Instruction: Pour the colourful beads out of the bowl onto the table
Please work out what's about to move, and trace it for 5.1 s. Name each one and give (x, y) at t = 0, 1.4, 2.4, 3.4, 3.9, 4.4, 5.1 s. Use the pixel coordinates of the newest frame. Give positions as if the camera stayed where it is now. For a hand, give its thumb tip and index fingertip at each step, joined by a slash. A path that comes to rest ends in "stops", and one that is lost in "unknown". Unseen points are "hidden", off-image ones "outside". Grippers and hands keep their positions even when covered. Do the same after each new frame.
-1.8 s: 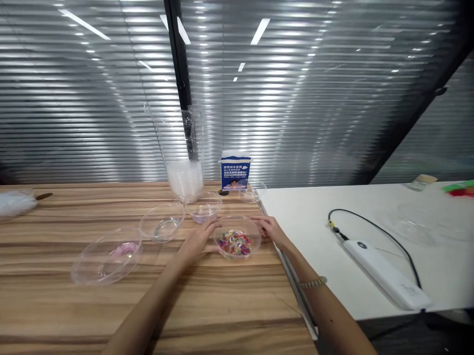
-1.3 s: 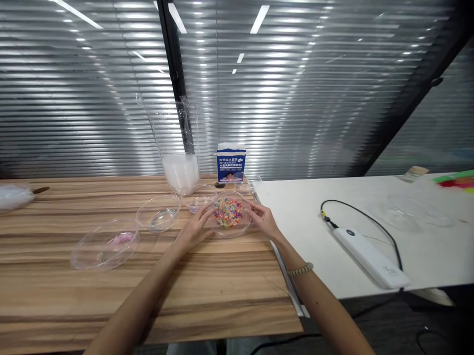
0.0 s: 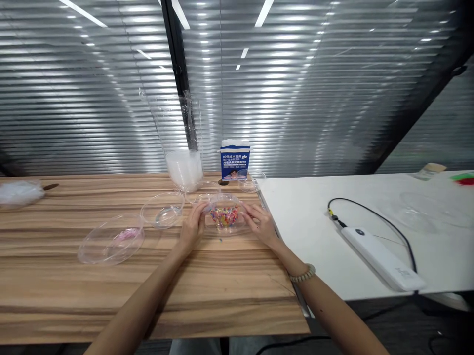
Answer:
clear plastic bowl: (225, 214) (224, 214) (225, 214) (225, 212) (238, 208) stops
colourful beads: (225, 216) (224, 217) (225, 216) (226, 223) (228, 239) stops
left hand: (203, 214)/(210, 204) (204, 216)/(211, 204) (204, 216)/(211, 204) (205, 216)/(212, 204) (203, 213)/(206, 201) (210, 218)/(216, 210) (213, 217)/(218, 210)
right hand: (245, 214)/(239, 202) (246, 215)/(239, 204) (246, 214)/(239, 204) (247, 214)/(240, 202) (254, 203)/(255, 198) (259, 200)/(254, 199) (256, 205)/(253, 198)

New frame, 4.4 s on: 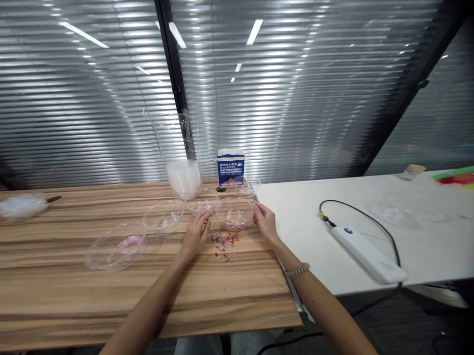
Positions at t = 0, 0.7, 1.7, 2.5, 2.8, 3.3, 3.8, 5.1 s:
clear plastic bowl: (236, 214) (236, 214) (233, 211) (228, 210) stops
left hand: (209, 222)/(214, 215) (211, 222)/(216, 215) (215, 224)/(216, 214) (209, 220)/(206, 207) (209, 220)/(208, 210) stops
right hand: (253, 205)/(250, 203) (251, 209)/(249, 202) (250, 207)/(248, 201) (245, 213)/(242, 201) stops

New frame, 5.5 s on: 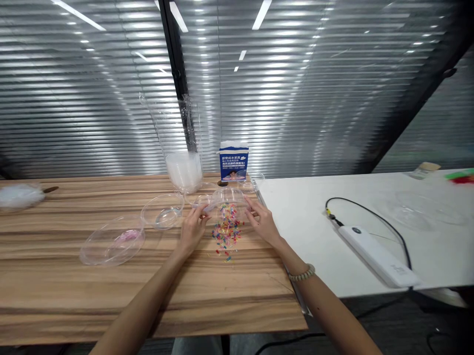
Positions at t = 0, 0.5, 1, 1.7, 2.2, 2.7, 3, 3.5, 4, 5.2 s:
clear plastic bowl: (228, 204) (228, 204) (228, 203) (228, 204) (227, 208) (229, 209) (228, 208) (225, 201) (239, 200) (249, 202)
left hand: (208, 215)/(208, 205) (207, 215)/(207, 205) (208, 214)/(209, 205) (207, 216)/(210, 205) (207, 218)/(208, 201) (208, 216)/(209, 201) (207, 216)/(207, 200) (208, 214)/(202, 199) (212, 219)/(214, 207) (92, 256)/(78, 252)
right hand: (248, 211)/(243, 195) (248, 211)/(243, 195) (249, 210)/(244, 195) (251, 210)/(245, 195) (254, 213)/(245, 200) (254, 201)/(245, 201) (255, 201)/(244, 201) (245, 211)/(244, 204) (256, 204)/(259, 209) (269, 201)/(269, 207)

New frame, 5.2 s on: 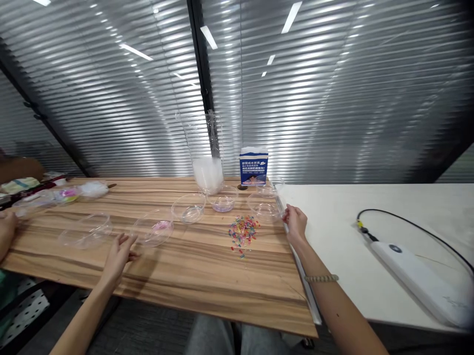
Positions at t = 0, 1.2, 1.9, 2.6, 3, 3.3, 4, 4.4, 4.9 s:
clear plastic bowl: (152, 229) (37, 214) (107, 226) (127, 228) (139, 230) (141, 228) (144, 229) (144, 226) (196, 262)
clear plastic bowl: (87, 231) (87, 231) (104, 234) (125, 236) (139, 237) (142, 235) (150, 238) stops
left hand: (138, 236)/(129, 231) (25, 228)/(12, 224) (88, 225)/(86, 226) unknown

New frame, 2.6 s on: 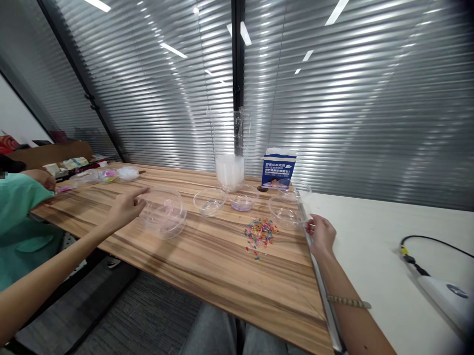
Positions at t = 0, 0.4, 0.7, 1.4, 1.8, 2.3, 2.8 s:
clear plastic bowl: (153, 210) (164, 213) (165, 212) (169, 213) (169, 211) (211, 253) (218, 233)
clear plastic bowl: (154, 216) (165, 220) (168, 218) (175, 222) stops

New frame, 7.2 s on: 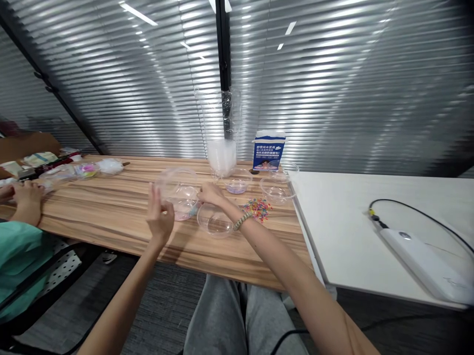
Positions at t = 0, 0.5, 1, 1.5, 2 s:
clear plastic bowl: (178, 193) (137, 205) stops
clear plastic bowl: (237, 183) (236, 183) (212, 181) (178, 196) (174, 188)
left hand: (166, 205)/(166, 188) (124, 203)/(124, 206) (164, 203)/(161, 195) (166, 208)/(168, 205) (168, 209)/(169, 205)
right hand: (203, 197)/(203, 197) (233, 190)/(235, 191) (221, 178)/(225, 181) (184, 183)/(189, 187) (183, 178)/(182, 179)

